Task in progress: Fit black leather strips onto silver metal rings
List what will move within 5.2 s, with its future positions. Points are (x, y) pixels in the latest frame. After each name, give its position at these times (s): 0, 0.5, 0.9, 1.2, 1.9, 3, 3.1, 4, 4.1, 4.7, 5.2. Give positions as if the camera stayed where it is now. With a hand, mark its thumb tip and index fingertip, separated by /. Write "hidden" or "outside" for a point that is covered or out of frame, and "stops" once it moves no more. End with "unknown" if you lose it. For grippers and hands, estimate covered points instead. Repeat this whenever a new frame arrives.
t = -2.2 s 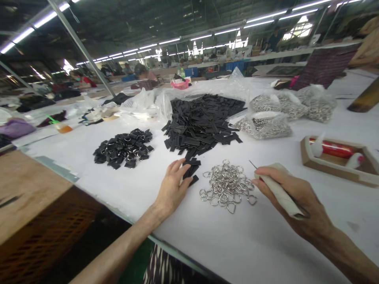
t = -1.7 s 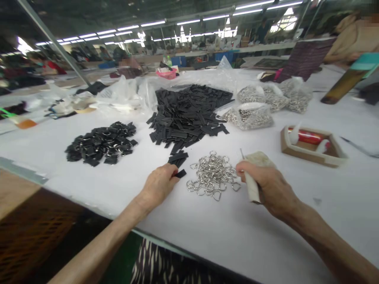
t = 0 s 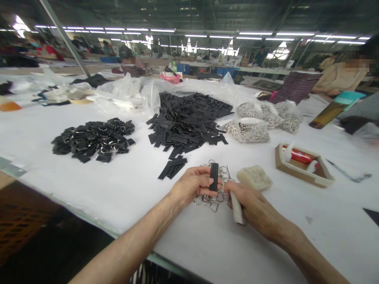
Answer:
awl with cloth-wrapped handle: (236, 205) (251, 193) (249, 206) (239, 206) (247, 199) (258, 196) (264, 191) (241, 211) (244, 207) (249, 193) (249, 191)
black leather strip: (214, 177) (217, 184) (217, 180) (216, 179) (218, 187) (228, 201) (227, 195) (217, 184) (217, 180) (225, 178) (225, 179)
silver metal ring: hidden hidden hidden hidden (235, 194) (234, 197) (232, 189) (217, 185) (219, 184) (226, 181) hidden
left hand: (216, 182)/(217, 176) (219, 186)/(221, 182) (218, 183)/(221, 180) (218, 182)/(222, 181) (220, 189)/(223, 189) (229, 204)/(233, 198) (228, 198)/(230, 186) (220, 180)/(215, 179) (221, 181)/(215, 180) (231, 189)/(229, 188) (229, 186)/(227, 192)
right hand: (234, 199)/(232, 204) (241, 189)/(238, 188) (251, 199)/(247, 203) (243, 203)/(237, 204) (242, 194)/(240, 193) (242, 188)/(241, 188) (245, 183)/(245, 181) (227, 195)/(226, 194) (228, 190)/(228, 187) (233, 184)/(239, 181) (231, 185)/(237, 179)

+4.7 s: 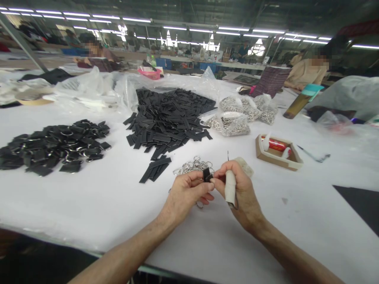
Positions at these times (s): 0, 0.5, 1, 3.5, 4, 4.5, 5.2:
awl with cloth-wrapped handle: (230, 187) (231, 185) (232, 183) hidden (240, 178) stops
black leather strip: (207, 175) (208, 176) (209, 178) hidden (222, 168) stops
left hand: (214, 185)/(212, 184) (212, 182)/(211, 189) (212, 183)/(209, 191) unknown

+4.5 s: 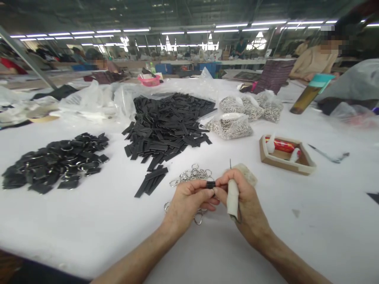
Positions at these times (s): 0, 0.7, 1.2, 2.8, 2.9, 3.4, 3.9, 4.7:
awl with cloth-wrapped handle: (233, 197) (231, 198) (243, 192) hidden hidden hidden (287, 159) (273, 171)
black leather strip: (211, 185) (210, 185) (208, 187) hidden hidden hidden hidden (218, 194)
right hand: (217, 187)/(221, 187) (216, 187)/(220, 187) (224, 181)/(230, 182) unknown

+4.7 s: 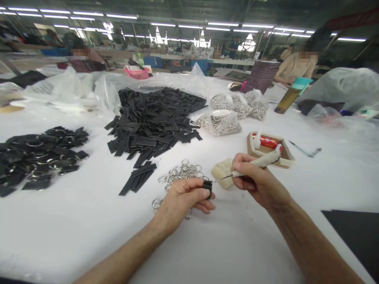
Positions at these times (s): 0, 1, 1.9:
awl with cloth-wrapped handle: (258, 163) (246, 169) (255, 180)
black leather strip: (207, 189) (210, 197) (199, 194)
left hand: (211, 190)/(214, 192) (214, 198)/(216, 206) (206, 193)/(207, 200)
right hand: (233, 164)/(240, 173) (225, 173)/(231, 179) (233, 169)/(236, 169)

